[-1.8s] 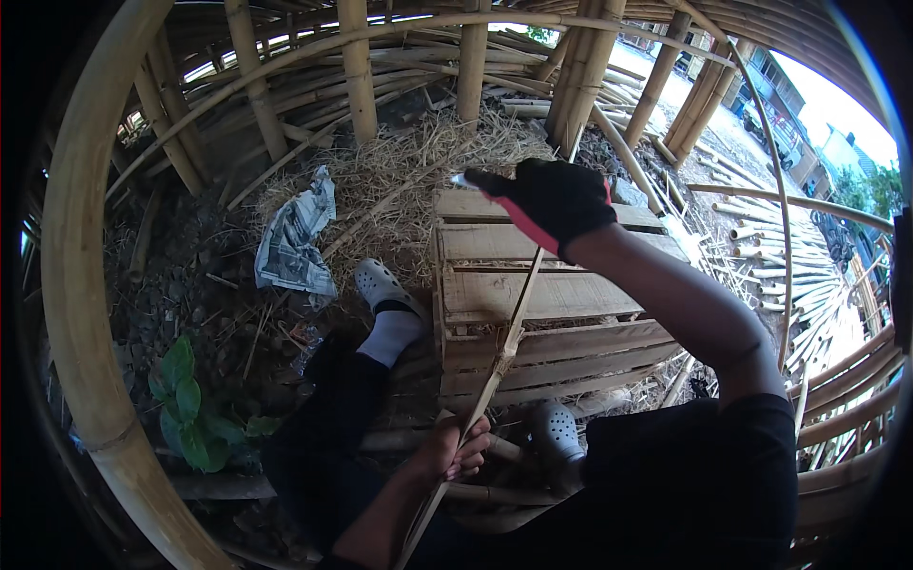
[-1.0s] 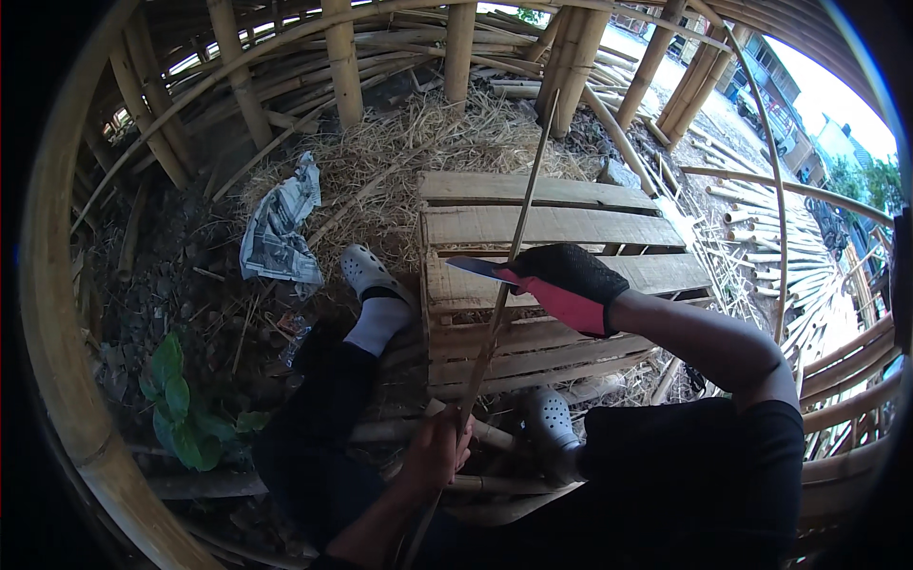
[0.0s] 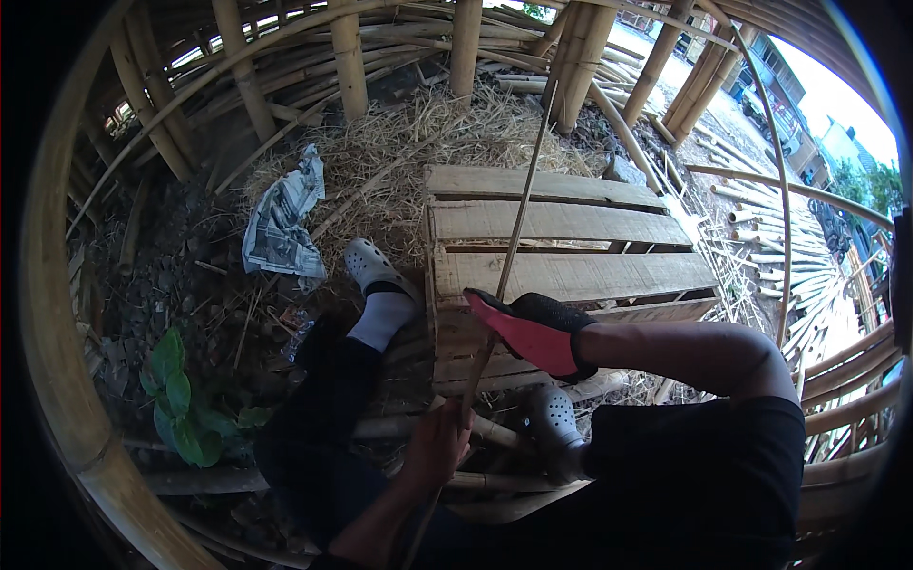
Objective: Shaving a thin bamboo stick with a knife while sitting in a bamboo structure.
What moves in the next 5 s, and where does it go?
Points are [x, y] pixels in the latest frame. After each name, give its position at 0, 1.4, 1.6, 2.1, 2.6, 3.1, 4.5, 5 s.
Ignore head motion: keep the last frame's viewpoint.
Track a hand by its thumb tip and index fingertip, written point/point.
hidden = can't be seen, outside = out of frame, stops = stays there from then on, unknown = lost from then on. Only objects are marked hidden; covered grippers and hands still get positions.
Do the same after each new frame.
thin bamboo strip: [481, 359] [496, 352] [509, 356] [499, 358] [494, 360] [501, 365] [504, 361] [505, 380]
small knife: [482, 326] [499, 320] [515, 323] [503, 329] [499, 341] [529, 368] [553, 269] [509, 355]
left hand: [453, 393]/[468, 424] [472, 401]/[475, 414] [480, 405]/[481, 413] [471, 404]/[478, 411] [469, 402]/[476, 418] [475, 390]/[480, 423] [476, 399]/[475, 433] [470, 397]/[513, 429]
right hand: [483, 317]/[513, 342] [505, 327]/[519, 336] [519, 314]/[537, 343] [501, 298]/[527, 351] [505, 305]/[530, 358] [527, 362]/[510, 365] [553, 285]/[549, 265] [521, 362]/[518, 341]

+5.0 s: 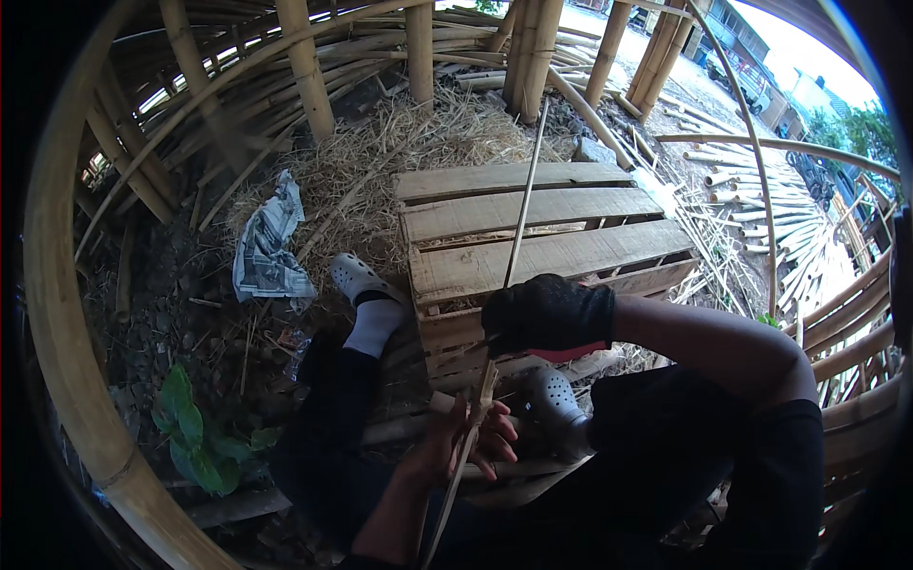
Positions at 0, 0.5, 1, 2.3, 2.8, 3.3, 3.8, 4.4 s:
thin bamboo strip: [489, 366] [454, 364] [440, 363] [479, 364] [476, 346] [473, 357] [466, 387] [460, 380]
small knife: [488, 342] [533, 176] [531, 237] [490, 330] [574, 194] [488, 294] [457, 386] [470, 354]
left hand: [458, 388]/[507, 414] [434, 384]/[473, 383] [420, 383]/[453, 389] [459, 383]/[489, 404] [452, 395]/[483, 416] [450, 407]/[484, 428] [450, 407]/[486, 409] [440, 391]/[459, 424]
right hand: [500, 347]/[495, 328] [538, 189]/[539, 178] [533, 252]/[525, 235] [497, 326]/[514, 309] [573, 206]/[585, 205] [494, 307]/[505, 273] [480, 384]/[479, 349] [479, 357]/[499, 335]

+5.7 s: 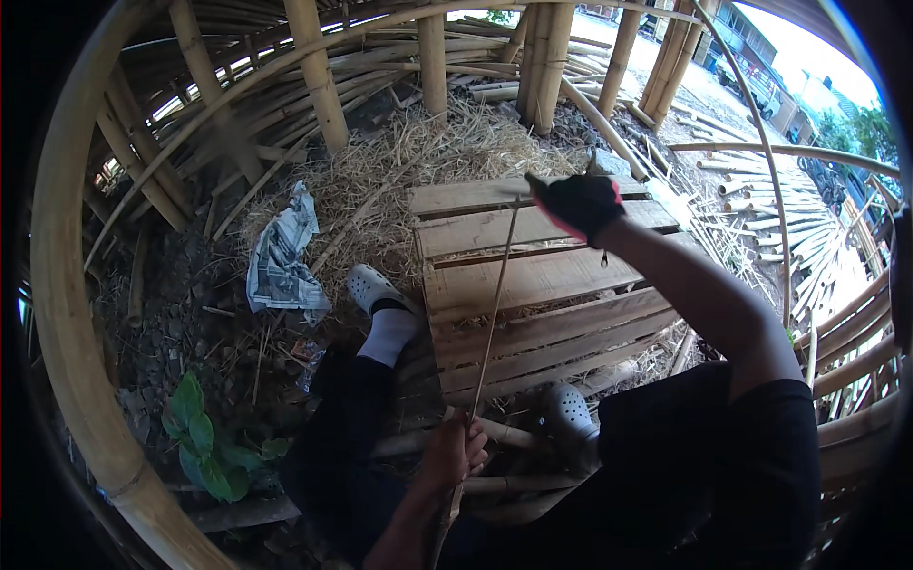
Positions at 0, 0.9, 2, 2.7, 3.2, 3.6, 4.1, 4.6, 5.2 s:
thin bamboo strip: [479, 385] [477, 387] [459, 378] [460, 381] [474, 388] stops
small knife: [535, 197] [495, 308] [591, 186] [538, 190] [483, 354] [483, 340] [595, 169] [503, 340] [501, 329]
left hand: [455, 398]/[467, 435] [458, 408]/[474, 439] [442, 410]/[457, 431] [443, 404]/[459, 432] [455, 404]/[471, 435] [455, 405]/[469, 437] [461, 405]/[474, 435] [466, 416]/[482, 436] [464, 414]/[479, 434]
right hand: [527, 200]/[560, 216] [503, 312]/[530, 292] [599, 196]/[586, 171] [542, 204]/[547, 175] [485, 359]/[514, 338] [486, 344]/[511, 327] [583, 166]/[608, 177] [507, 339]/[538, 317] [505, 331]/[530, 312]

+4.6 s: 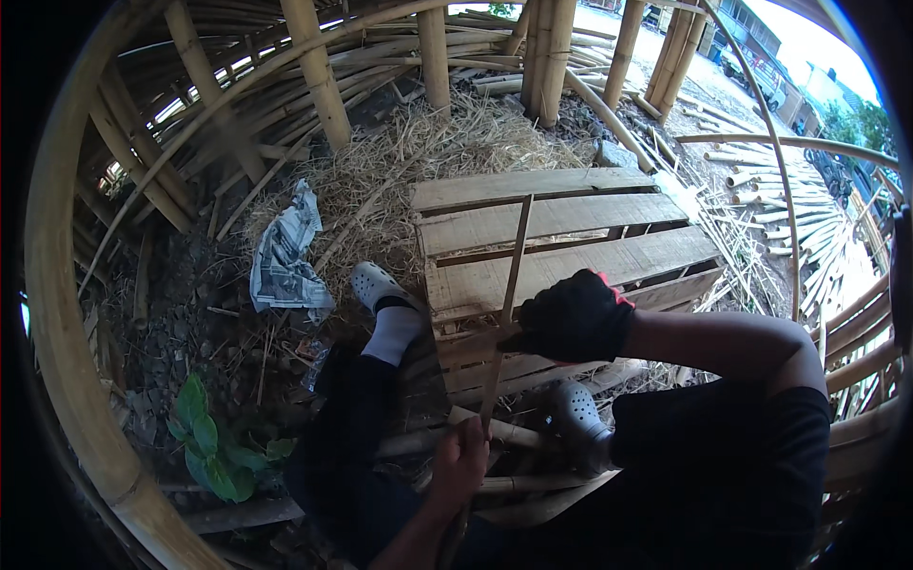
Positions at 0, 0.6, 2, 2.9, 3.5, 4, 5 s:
small knife: [509, 339] [508, 328] [529, 210] [529, 212] [516, 229] [611, 151] [505, 189]
left hand: [472, 417]/[488, 437] [470, 414]/[485, 434] [466, 404]/[484, 431] [468, 403]/[480, 427] [468, 392]/[481, 425] [472, 391]/[485, 424] [468, 389]/[485, 415]
right hand: [514, 339]/[546, 315] [512, 330]/[538, 309] [529, 225]/[552, 220] [534, 218]/[555, 223] [520, 230]/[551, 221] [597, 148]/[624, 162] [506, 184]/[516, 204]

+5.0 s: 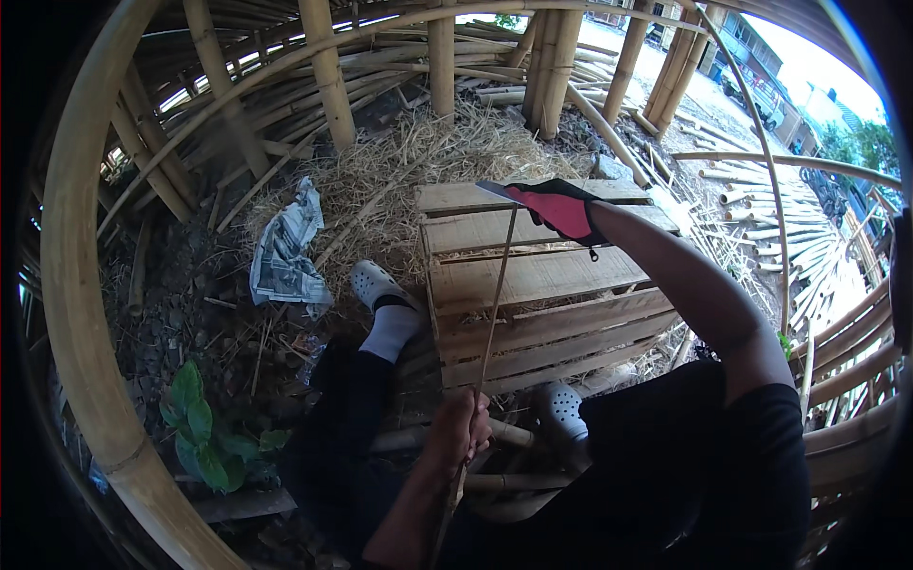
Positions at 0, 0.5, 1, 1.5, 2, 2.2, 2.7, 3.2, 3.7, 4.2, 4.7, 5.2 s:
small knife: [511, 194] [522, 202] [505, 238] [509, 190] [499, 234] [510, 209] [501, 202] [501, 206] [507, 198] [511, 196] [514, 213] [514, 207]
right hand: [512, 189]/[520, 209] [524, 193]/[549, 223] [507, 231]/[538, 260] [512, 187]/[523, 211] [502, 225]/[529, 255] [509, 204]/[525, 233] [495, 198]/[507, 226] [499, 213]/[502, 221] [504, 200]/[514, 219] [506, 203]/[510, 217] [512, 184]/[531, 225] [525, 170]/[536, 211]

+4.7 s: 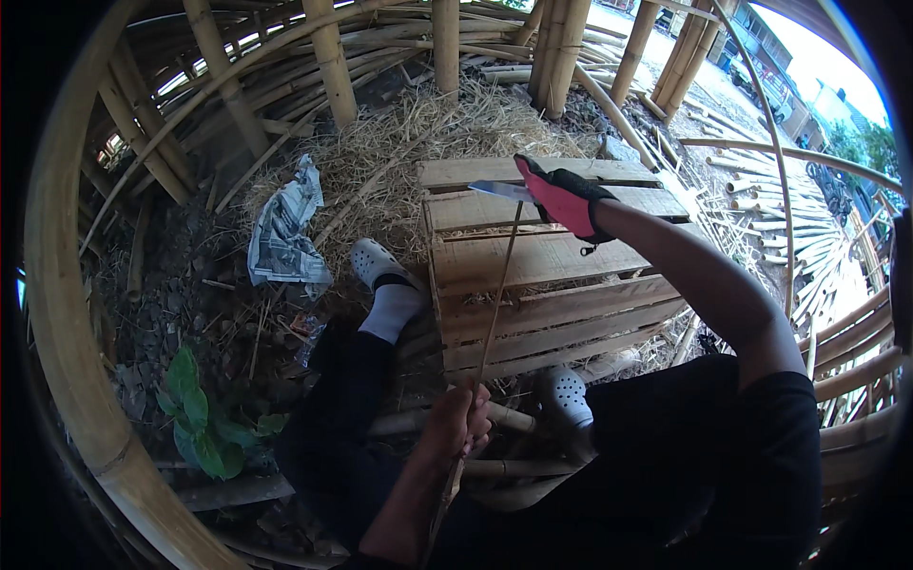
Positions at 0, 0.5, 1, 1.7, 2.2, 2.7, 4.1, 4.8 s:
small knife: [516, 192] [516, 186] [509, 200] [525, 182] [500, 220] [522, 175] [495, 232] [510, 190]
left hand: [462, 371]/[477, 403] [464, 375]/[478, 404] [472, 369]/[485, 396] [469, 362]/[486, 388] [467, 359]/[485, 389] stops
right hand: [516, 162]/[535, 205] [529, 148]/[540, 191] [522, 155]/[541, 196] [526, 158]/[546, 196] [511, 176]/[537, 213] [529, 154]/[547, 194] [505, 197]/[527, 216] [515, 187]/[516, 170]

